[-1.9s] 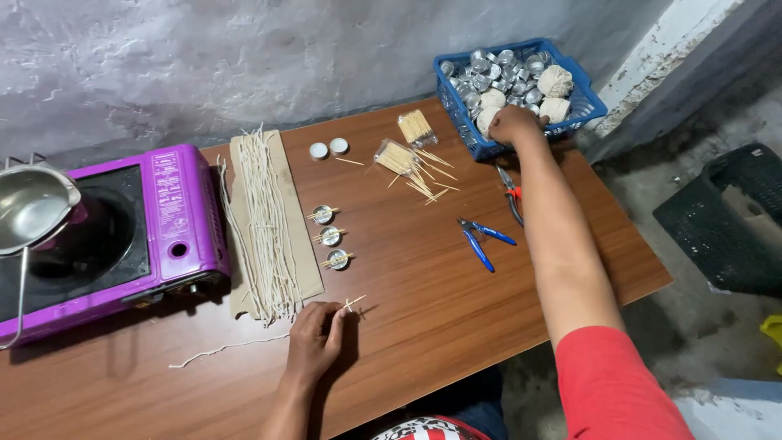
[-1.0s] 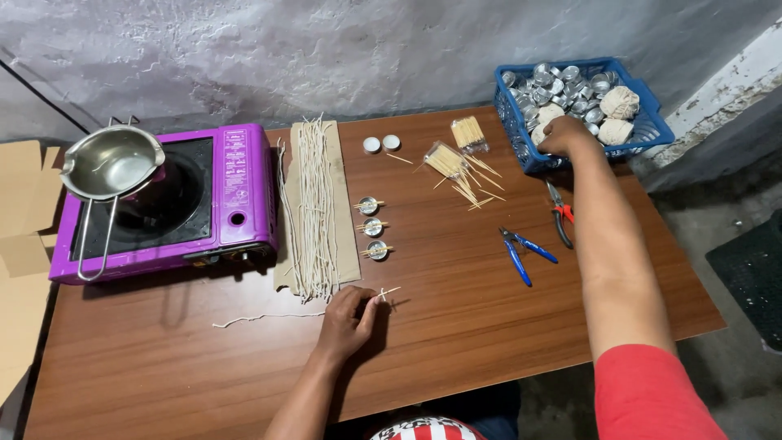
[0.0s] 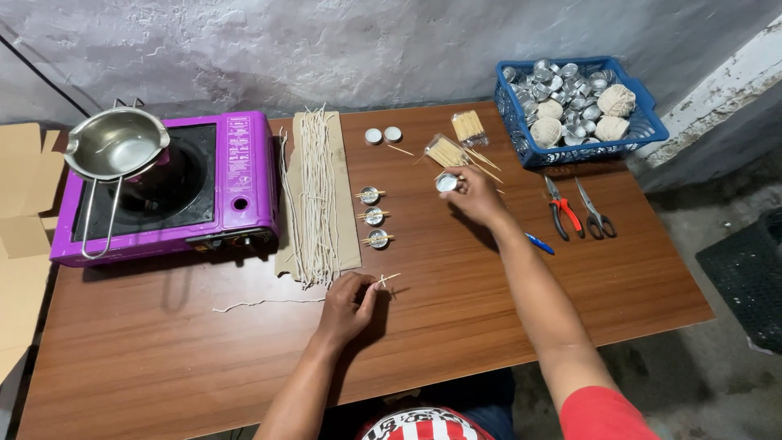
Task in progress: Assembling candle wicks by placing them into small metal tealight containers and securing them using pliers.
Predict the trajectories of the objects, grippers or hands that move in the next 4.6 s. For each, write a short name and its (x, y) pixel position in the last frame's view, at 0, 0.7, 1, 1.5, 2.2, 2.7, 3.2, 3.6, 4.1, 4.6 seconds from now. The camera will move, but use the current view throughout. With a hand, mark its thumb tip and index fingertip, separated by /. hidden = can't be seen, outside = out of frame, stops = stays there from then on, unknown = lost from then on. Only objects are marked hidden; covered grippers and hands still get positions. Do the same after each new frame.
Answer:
metal tealight cup: (446, 183) (397, 193) stops
toothpick holder with wick: (382, 280) (382, 279) (383, 279) (379, 278) (382, 278) (387, 276) (386, 275) (385, 272) (402, 202) (394, 193)
right hand: (442, 200)/(447, 171) (396, 207)/(399, 181) (396, 207)/(398, 181) (407, 206)/(408, 183) (395, 276)/(391, 274) (401, 275)/(396, 272) (398, 277)/(394, 267) (399, 269)/(396, 267) (419, 207)/(413, 200) (402, 194)/(397, 189)

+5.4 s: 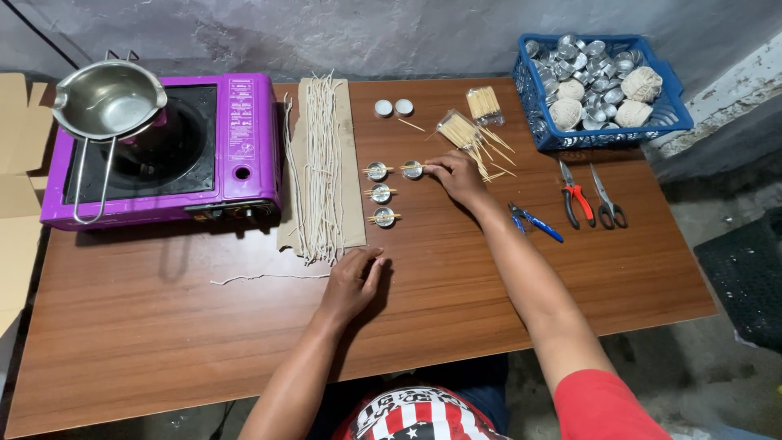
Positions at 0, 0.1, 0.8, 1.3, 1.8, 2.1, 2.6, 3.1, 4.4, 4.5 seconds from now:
left hand: (384, 261)/(384, 252) (384, 261)/(384, 252) (383, 261)/(384, 255) (383, 262)/(384, 255) (383, 261)/(384, 255) (382, 261)/(383, 255) (357, 252)/(359, 246) (343, 248)/(346, 242) (316, 284)/(316, 271) (322, 279)/(318, 271)
right hand: (428, 167)/(424, 161) (428, 168)/(425, 161) (426, 170)/(424, 161) (427, 170)/(426, 160) (428, 171)/(425, 162) (429, 173)/(426, 161) (440, 198)/(437, 193) (444, 208)/(442, 204) (622, 210)/(618, 199) (606, 219)/(622, 200)

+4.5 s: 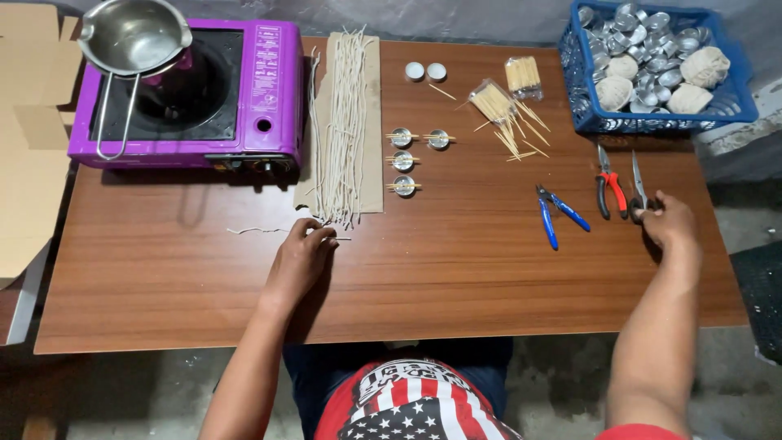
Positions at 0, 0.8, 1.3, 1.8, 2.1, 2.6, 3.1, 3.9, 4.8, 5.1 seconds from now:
long white wick string: (282, 230) (287, 242) (295, 262) (300, 261) stops
black-handled scissors: (641, 196) (653, 202) (424, 261) (405, 272) (395, 272) stops
left hand: (333, 241)/(330, 233) (349, 248)/(346, 241) (360, 235)/(359, 232) (363, 235)/(361, 232) (369, 236)/(368, 234) stops
right hand: (637, 211)/(659, 192) (630, 211)/(655, 199) (424, 286)/(424, 259) (406, 290)/(405, 274) (392, 285)/(392, 272) (386, 279)/(387, 262) stops

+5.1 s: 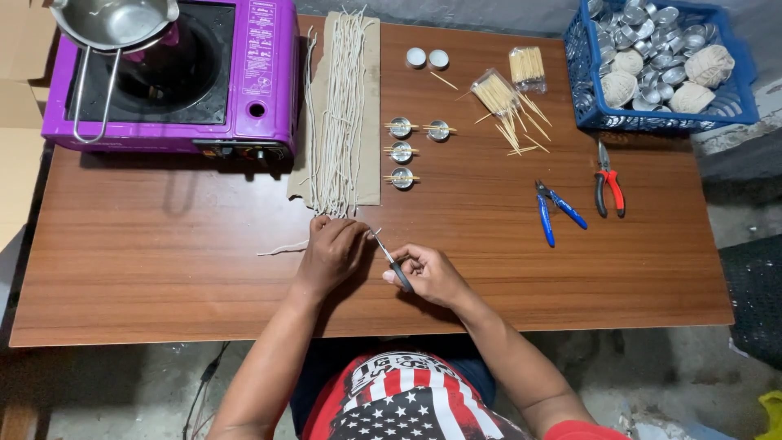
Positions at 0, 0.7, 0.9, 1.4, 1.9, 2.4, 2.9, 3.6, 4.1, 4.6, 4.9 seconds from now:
long white wick string: (301, 248) (282, 248) (283, 248) (288, 246) (287, 247) (285, 247) (285, 248) (285, 248) (285, 248) (286, 249) (297, 243)
black-handled scissors: (393, 263) (484, 214) (552, 197) (665, 195) stops
pair of wooden toothpicks: hidden hidden hidden hidden hidden hidden hidden (506, 139) (507, 139) (513, 145) (480, 178)
left hand: (366, 232)/(368, 230) (358, 228)/(359, 230) (357, 228)/(358, 229) (364, 229)/(361, 226) (362, 230)/(365, 225) (359, 229)/(362, 226) (358, 226)/(361, 225) (357, 226)/(360, 225) (356, 226)/(360, 225) (359, 229)/(362, 226) (385, 240)/(386, 234)
right hand: (387, 275)/(387, 257) (479, 238)/(483, 209) (537, 216)/(550, 186) (664, 207)/(662, 201) (654, 202)/(657, 196) (524, 122)/(526, 116) (513, 117)/(513, 120) (517, 127)/(520, 119) (519, 134)/(520, 128) (520, 160)/(522, 150) (483, 193)/(482, 182)

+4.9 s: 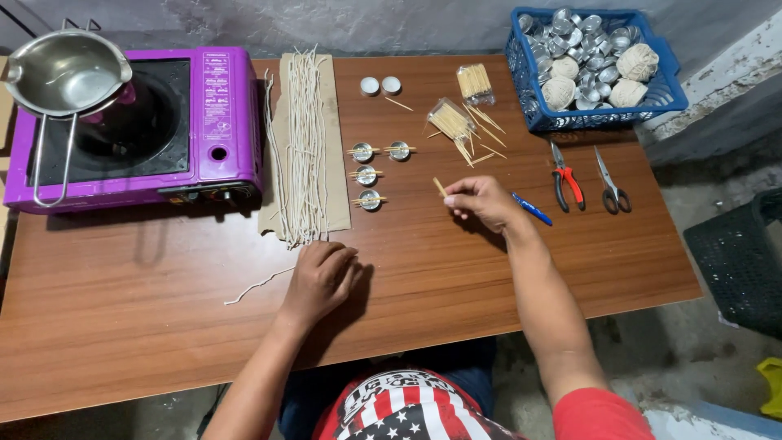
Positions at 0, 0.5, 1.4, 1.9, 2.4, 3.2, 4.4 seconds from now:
pair of wooden toothpicks: (441, 189) (391, 239) (394, 245) stops
left hand: (355, 261)/(355, 255) (388, 242)/(387, 235) (383, 237)/(376, 228) (381, 234)/(371, 227) (379, 234)/(371, 228) (381, 242)/(378, 232) (379, 250)/(377, 250)
right hand: (446, 203)/(444, 194) (399, 248)/(394, 237) (396, 255)/(390, 239) (399, 244)/(395, 242) stops

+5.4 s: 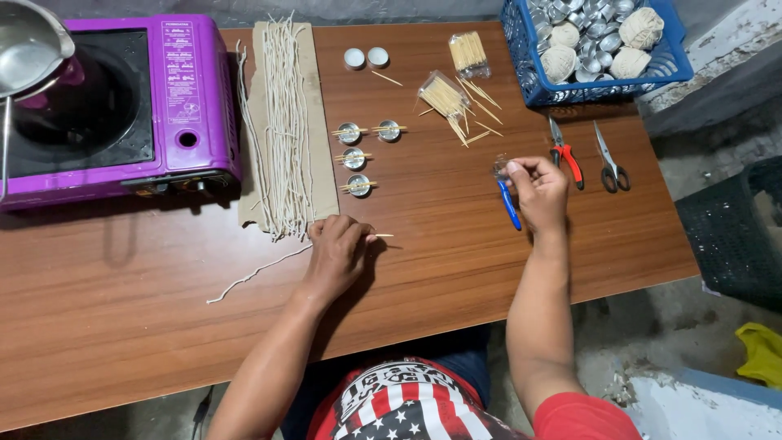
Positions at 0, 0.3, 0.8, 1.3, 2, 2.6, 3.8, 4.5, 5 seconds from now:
pair of wooden toothpicks: (380, 235) (393, 245) (387, 234) (380, 230) (397, 246) (398, 247) (386, 231) (361, 217) (377, 229)
small coil of thin wire: (501, 167) (425, 213) (399, 233) (393, 239) (398, 256) (393, 258) (392, 254) (393, 249) (394, 240)
left hand: (372, 240)/(371, 238) (386, 245)/(387, 244) (379, 237)/(381, 236) (376, 235)/(380, 233) (391, 247)/(393, 244) (390, 247)/(391, 246) (378, 234)/(381, 229) (357, 222)/(357, 218) (371, 230)/(373, 227)
right hand: (512, 165)/(511, 160) (432, 206)/(427, 201) (407, 224)/(402, 219) (403, 235)/(397, 216) (398, 237)/(396, 230) (401, 230)/(398, 226) (396, 237)/(391, 236) (397, 243)/(394, 229) (399, 238)/(401, 227)

